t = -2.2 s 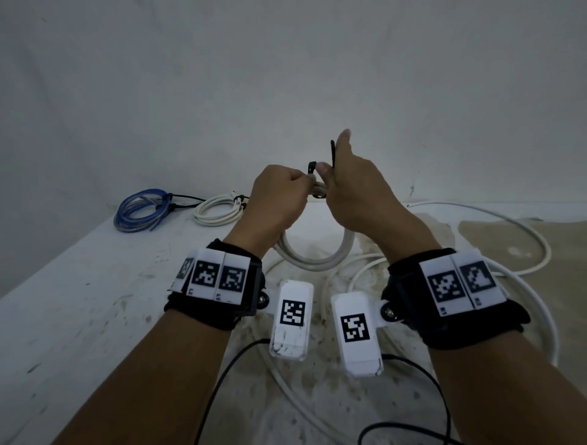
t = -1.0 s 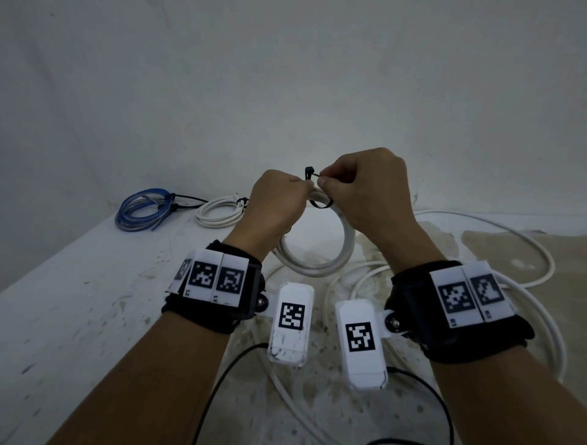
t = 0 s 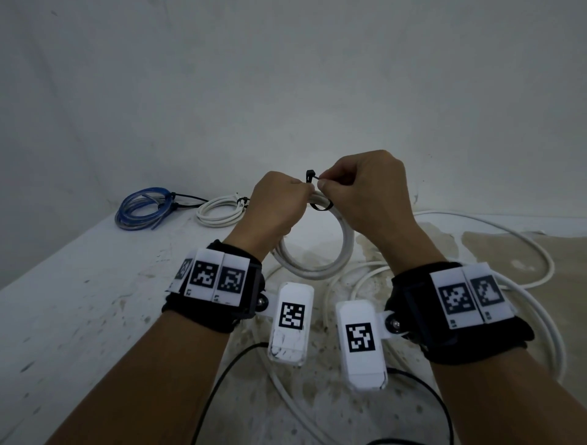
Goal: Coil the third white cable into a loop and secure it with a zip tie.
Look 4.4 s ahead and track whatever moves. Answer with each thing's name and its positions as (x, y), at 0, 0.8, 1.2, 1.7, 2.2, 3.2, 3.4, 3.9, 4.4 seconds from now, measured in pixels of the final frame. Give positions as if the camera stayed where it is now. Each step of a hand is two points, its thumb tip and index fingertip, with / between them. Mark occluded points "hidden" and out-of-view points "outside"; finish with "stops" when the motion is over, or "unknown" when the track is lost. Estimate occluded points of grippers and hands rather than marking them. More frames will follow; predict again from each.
coiled white cable: (313, 236) (308, 246) (308, 248) (314, 249) (327, 247) (334, 252) (340, 256) (346, 250) (356, 253)
black zip tie: (316, 191) (328, 202) (330, 204) (335, 204) (340, 201) (358, 202) (363, 205) (362, 202) (375, 194)
left hand: (309, 189)/(303, 208) (322, 197)/(314, 213) (323, 197)/(307, 221) (328, 199)/(317, 225) (334, 191)/(337, 215) (350, 196)/(339, 220) (357, 200)/(346, 226) (354, 188)/(357, 207) (365, 189)/(368, 197)
right hand: (322, 177)/(318, 177) (329, 190)/(322, 183) (330, 193)/(323, 182) (333, 189)/(329, 183) (335, 166)/(339, 172) (354, 177)/(353, 184) (366, 178)/(363, 187) (358, 169)/(358, 189) (372, 161)/(389, 187)

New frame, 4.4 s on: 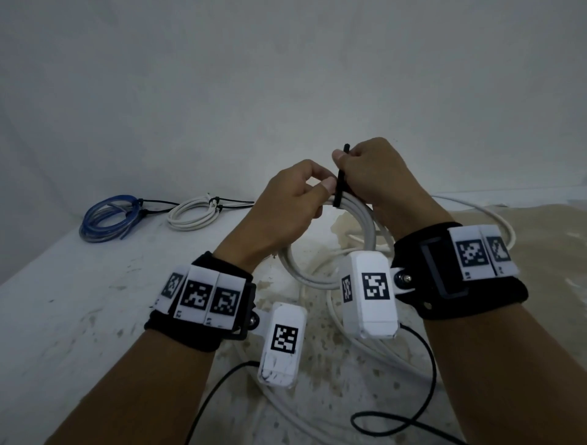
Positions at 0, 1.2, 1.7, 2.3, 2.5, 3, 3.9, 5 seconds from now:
coiled white cable: (326, 242) (309, 238) (318, 240) (324, 238) (321, 242) (332, 243) (266, 230) (173, 203)
black zip tie: (340, 182) (320, 173) (321, 170) (325, 162) (319, 170) (325, 159) (279, 174) (211, 199)
left hand: (328, 177)/(332, 185) (332, 186)/(324, 193) (327, 177)/(323, 193) (333, 175)/(326, 194) (328, 180)/(327, 201) (334, 188)/(344, 205) (275, 159)/(275, 168) (141, 232)/(144, 239)
right hand: (334, 149)/(352, 174) (315, 168)/(322, 182) (315, 165)/(317, 183) (321, 160)/(321, 175) (313, 165)/(314, 186) (317, 162)/(318, 182) (263, 135)/(273, 179) (201, 203)/(202, 202)

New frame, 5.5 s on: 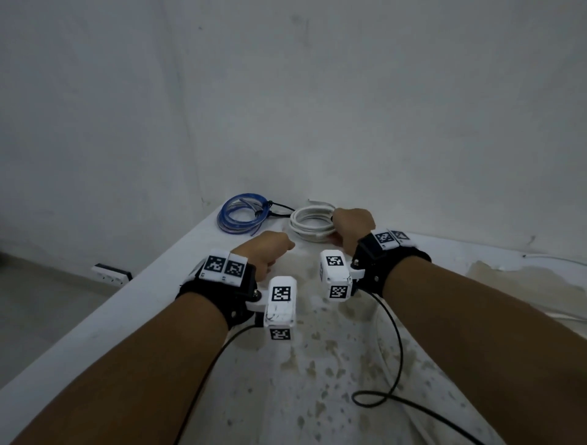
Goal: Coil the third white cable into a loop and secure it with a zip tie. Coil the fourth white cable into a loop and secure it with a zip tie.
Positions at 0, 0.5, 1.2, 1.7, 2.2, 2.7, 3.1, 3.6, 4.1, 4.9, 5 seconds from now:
coiled white cable: (314, 219) (353, 233) stops
black zip tie: (333, 218) (387, 235) stops
left hand: (289, 244)/(290, 249) (344, 264)/(339, 269) (445, 315)/(445, 328) (405, 211)/(403, 221) (434, 138)/(441, 141) (404, 139)/(413, 140) (504, 280)/(500, 294) outside (550, 112)/(559, 152) outside outside
right hand: (325, 219)/(334, 224) (448, 248)/(444, 252) outside outside (579, 296)/outside outside outside outside (544, 364)/(544, 350) (489, 271)/(478, 272) (481, 246)/(471, 274)

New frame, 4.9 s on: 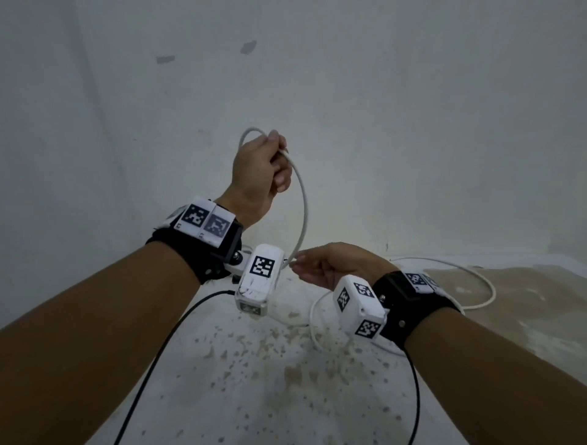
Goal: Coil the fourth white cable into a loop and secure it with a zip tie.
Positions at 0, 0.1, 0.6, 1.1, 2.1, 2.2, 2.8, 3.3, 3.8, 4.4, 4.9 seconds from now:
short white cable: (305, 202) (300, 201) (273, 227) (264, 299) (319, 274) (305, 270) (281, 278) (279, 270) (275, 268) (275, 259) (277, 260)
left hand: (274, 134)/(284, 149) (269, 139)/(279, 153) (233, 197)/(238, 200) (217, 232)/(221, 234) (308, 268)/(304, 275) (281, 264)/(287, 263) (268, 244)/(274, 247) (265, 248)/(269, 252) (274, 230)/(279, 241) (268, 215)/(276, 232) (276, 216)/(278, 236)
right hand: (298, 260)/(293, 262) (295, 248)/(292, 264) (339, 242)/(332, 263) (377, 263)/(366, 273) (356, 232)/(348, 227) (343, 239)/(335, 232) (301, 239)/(289, 249) (295, 238)/(292, 240) (283, 233)/(277, 243) (284, 220)/(294, 240) (277, 230)/(283, 249)

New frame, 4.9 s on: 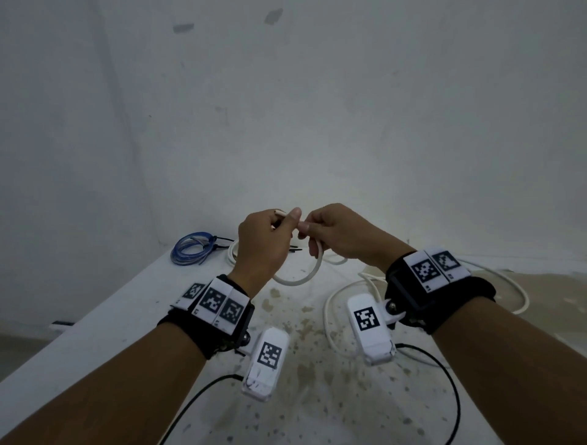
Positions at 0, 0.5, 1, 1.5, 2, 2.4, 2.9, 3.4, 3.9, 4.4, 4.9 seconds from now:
short white cable: (296, 252) (299, 258) (334, 194) (383, 214) (336, 229) (330, 232) (324, 235) (316, 244) (305, 220) (314, 224) (322, 223)
left hand: (297, 205)/(298, 227) (296, 212)/(299, 227) (335, 244)/(366, 282) (357, 217)/(372, 220) (318, 196)/(330, 201) (308, 212)/(319, 213) (313, 204)/(325, 208) (326, 201)/(323, 220) (305, 174)/(307, 192) (310, 174)/(316, 190) (323, 180)/(318, 188)
right hand: (298, 220)/(303, 241) (299, 221)/(296, 248) (357, 161)/(351, 178) (431, 180)/(418, 197) (362, 207)/(358, 226) (355, 207)/(350, 226) (345, 209)/(343, 227) (323, 211)/(320, 237) (333, 191)/(328, 204) (334, 210)/(307, 216) (348, 187)/(343, 205)

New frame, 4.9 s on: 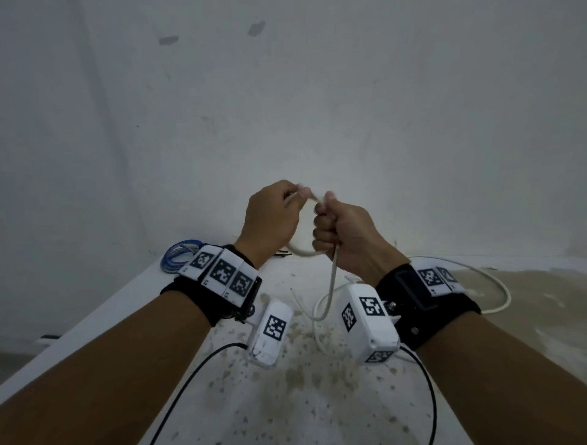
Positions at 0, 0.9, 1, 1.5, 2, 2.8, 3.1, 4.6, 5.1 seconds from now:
short white cable: (305, 228) (321, 226) (321, 228) (315, 231) (316, 240) (309, 249) (308, 256) (314, 269) (374, 278)
left hand: (305, 186)/(302, 193) (288, 215)/(300, 218) (289, 212)/(301, 215) (290, 205)/(303, 214) (295, 207)/(307, 213) (286, 216)/(300, 213) (298, 224)/(315, 227) (305, 229)/(307, 243) (374, 237)/(367, 248)
right hand: (329, 192)/(324, 210) (351, 204)/(339, 220) (351, 205)/(340, 221) (341, 204)/(333, 223) (340, 217)/(331, 233) (324, 221)/(322, 241) (321, 225)/(320, 247) (331, 235)/(319, 254) (387, 243)/(389, 257)

